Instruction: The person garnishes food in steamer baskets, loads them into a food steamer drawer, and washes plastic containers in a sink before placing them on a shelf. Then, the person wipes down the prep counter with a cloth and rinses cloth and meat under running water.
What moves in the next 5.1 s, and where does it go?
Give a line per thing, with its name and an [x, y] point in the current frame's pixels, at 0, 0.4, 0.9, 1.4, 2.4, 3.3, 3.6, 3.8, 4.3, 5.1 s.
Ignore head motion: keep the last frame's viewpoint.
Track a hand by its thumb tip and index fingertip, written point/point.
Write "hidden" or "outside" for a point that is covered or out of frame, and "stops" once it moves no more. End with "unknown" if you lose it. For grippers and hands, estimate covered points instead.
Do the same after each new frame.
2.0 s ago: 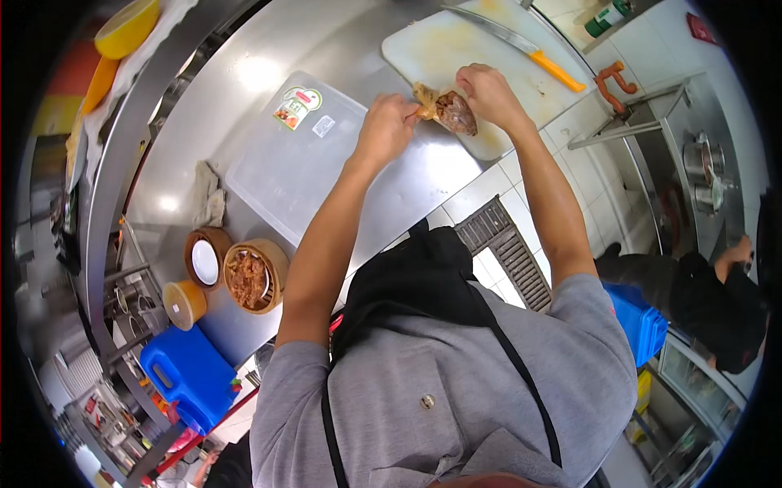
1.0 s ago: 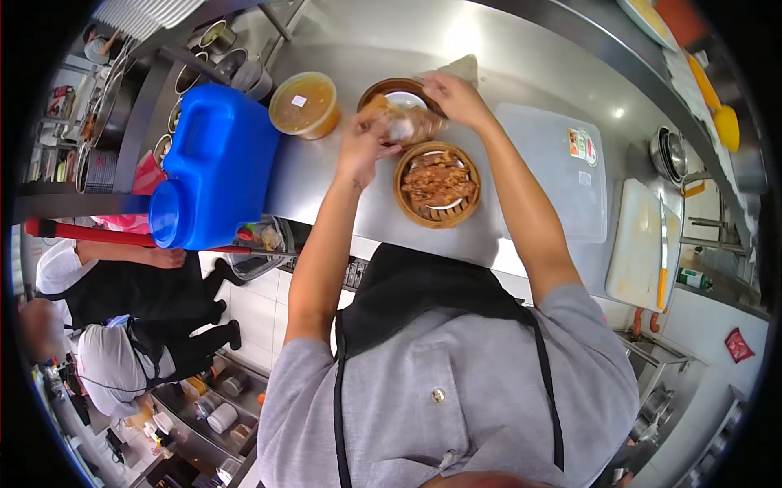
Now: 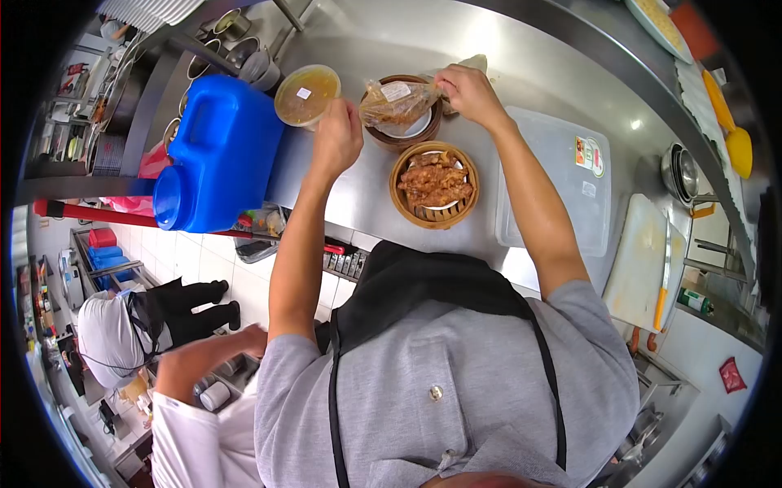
clear plastic food bag: [398, 101] [399, 102] [374, 91] [266, 185] hidden hidden hidden hidden hidden hidden
beige wiping cloth: [472, 65] [472, 65] [472, 65] [472, 65] [472, 65] [447, 87] [450, 92] hidden hidden hidden
left hand: [353, 112]/[350, 111] [353, 117]/[349, 117] [377, 95]/[349, 65] [245, 188]/[253, 181] [378, 134]/[372, 127] [350, 151]/[342, 143] [335, 207]/[327, 199] [294, 227]/[282, 220] [155, 287]/[149, 286] [270, 301]/[272, 303]
right hand: [443, 83]/[440, 82] [437, 71]/[433, 69] [363, 58]/[360, 53] [394, 86]/[393, 83] [424, 103]/[424, 93] [457, 78]/[454, 66] [449, 72]/[438, 65] [408, 89]/[395, 87] [127, 121]/[131, 112] [170, 25]/[171, 20]

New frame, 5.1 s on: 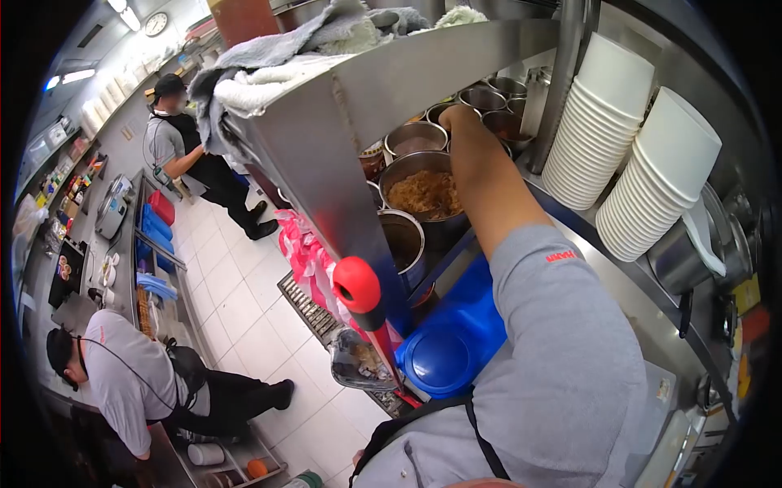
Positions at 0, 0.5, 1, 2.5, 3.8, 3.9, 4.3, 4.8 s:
bunch of carrot and chili strips: hidden [442, 102] [502, 259] [600, 354] [607, 356] [604, 355] stops
left hand: [371, 439]/[369, 440] [360, 433]/[360, 433] [354, 419]/[352, 416] [475, 434]/[465, 427] [568, 398]/[567, 388] [560, 399]/[559, 388] [559, 394]/[557, 384] [587, 369]/[583, 357]
right hand: [448, 128]/[449, 122] [449, 107]/[446, 101] [524, 250]/[522, 244] [608, 354]/[607, 351] [610, 368]/[605, 367] [610, 368]/[606, 368] [604, 354]/[603, 347] [606, 353]/[611, 350]

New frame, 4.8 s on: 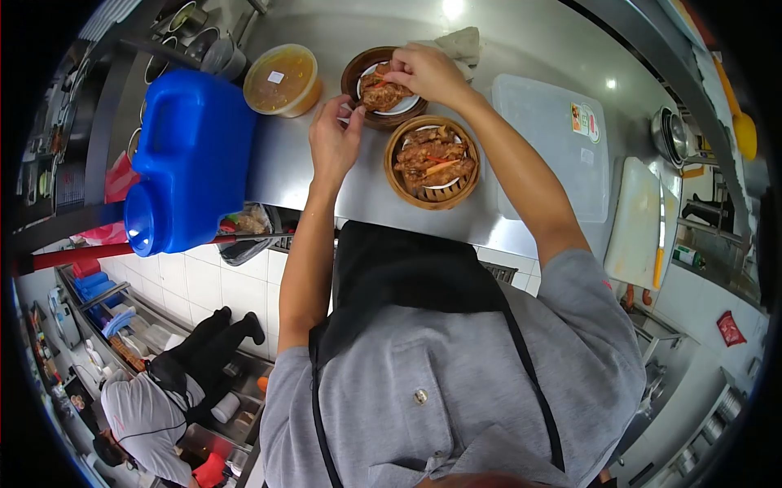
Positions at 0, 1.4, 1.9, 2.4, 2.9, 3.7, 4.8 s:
dark brown bamboo steamer basket: [382, 88] [382, 88] [382, 88] [382, 88] [382, 88] [373, 96] [474, 242]
light bamboo steamer basket with food: [430, 161] [430, 161] [430, 161] [430, 161] [430, 161] [435, 160] [565, 318]
portion of braised meat: [382, 90] [382, 90] [382, 90] [382, 90] [382, 90] [376, 94] [480, 249]
bunch of carrot and chili strips: [382, 77] [366, 94] hidden hidden hidden hidden hidden
pinch of minced garlic: hidden hidden [367, 93] [369, 93] [369, 93] [369, 93] [528, 290]
left hand: [362, 111]/[349, 99] [306, 188]/[293, 176] [295, 229]/[287, 217] [300, 188]/[296, 176] [295, 183]/[291, 171] [329, 103]/[325, 107] [479, 293]/[472, 291]

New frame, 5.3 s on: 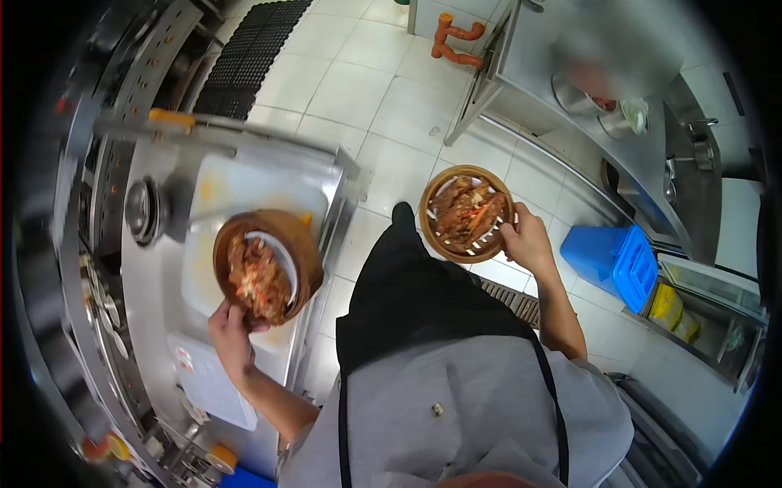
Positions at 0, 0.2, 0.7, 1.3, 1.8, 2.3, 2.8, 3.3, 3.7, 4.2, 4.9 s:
dark brown bamboo steamer basket: [266, 267] [294, 111] [284, 1] outside outside hidden hidden hidden hidden hidden hidden
light bamboo steamer basket with food: [467, 213] [491, 147] outside outside outside outside outside hidden hidden hidden outside
portion of braised meat: [259, 277] [285, 112] outside outside outside hidden hidden hidden hidden hidden hidden
pinch of minced garlic: [254, 284] [281, 101] outside outside outside hidden hidden hidden hidden hidden hidden
left hand: [235, 299]/[248, 296] [253, 132]/[264, 137] [265, 9]/[274, 13] outside outside unknown
right hand: [507, 225]/[508, 215] [531, 143]/[531, 140] outside outside outside outside unknown

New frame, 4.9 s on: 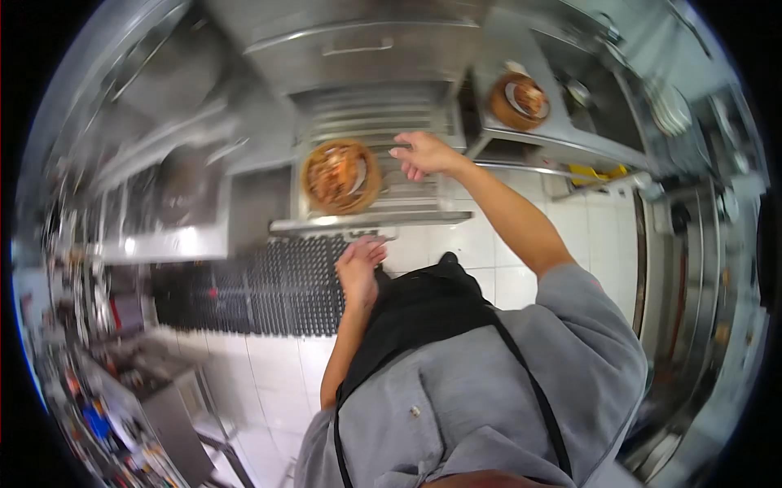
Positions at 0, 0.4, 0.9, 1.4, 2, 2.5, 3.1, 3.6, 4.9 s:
dark brown bamboo steamer basket: [519, 101] [520, 101] [520, 100] [506, 104] [395, 127] hidden hidden hidden hidden
portion of braised meat: [528, 98] [529, 97] [527, 97] [515, 101] [400, 122] hidden hidden hidden hidden
pinch of minced garlic: [532, 96] [531, 95] [530, 94] [519, 99] [399, 120] hidden hidden hidden hidden
stainless steel steamer drawer: [369, 224] [365, 224] [364, 225] [364, 228] [366, 225] [369, 148] [356, 109] hidden hidden
chrome sink faucet: [610, 29] [610, 29] [610, 29] [610, 29] [610, 29] [610, 29] [601, 23] [593, 31] [592, 28]
left hand: [364, 241]/[370, 236] [359, 237]/[365, 234] [358, 235]/[365, 230] [356, 235]/[364, 231] [356, 232]/[366, 228] [362, 154]/[363, 154] [360, 116]/[360, 115] [522, 69]/[513, 64] [530, 139]/[523, 137]
right hand: [404, 153]/[402, 156] [550, 114]/[547, 117] [541, 103]/[540, 110] [536, 104]/[534, 111] [427, 113]/[435, 121] [541, 121]/[544, 127] [590, 45]/[591, 46] [577, 51]/[578, 50] [583, 35]/[582, 35]

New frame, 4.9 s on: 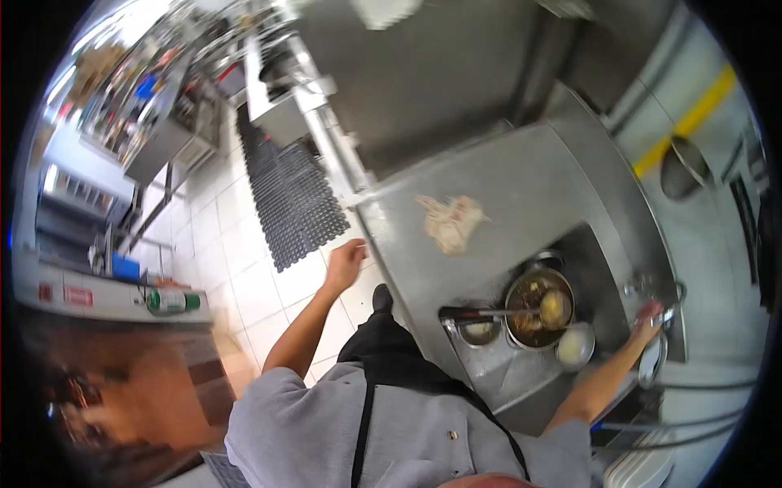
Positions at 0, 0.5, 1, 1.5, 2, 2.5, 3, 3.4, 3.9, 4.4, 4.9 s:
chrome sink faucet: [660, 303] [601, 312] hidden hidden hidden hidden hidden hidden hidden hidden hidden
translucent plastic container lid: hidden hidden hidden hidden hidden [145, 112] [145, 112] [145, 112] [144, 113] [124, 131] [111, 179]
left hand: [361, 253]/[364, 247] [289, 367]/[286, 368] [231, 295]/[231, 292] [222, 287]/[225, 289] [175, 249]/[177, 250] [146, 227]/[148, 228] [135, 229]/[137, 231] [112, 201]/[113, 201] [122, 216]/[123, 219] [116, 161]/[118, 161] [115, 159]/[117, 159]
right hand: [649, 302]/[648, 302] [435, 236]/[437, 229] [286, 224]/[287, 226] [205, 169]/[207, 169] [227, 163]/[228, 164] [181, 171]/[183, 171] [127, 182]/[129, 183] [113, 152]/[114, 152] [140, 122]/[143, 122] [121, 140]/[122, 138] [102, 194]/[101, 195]

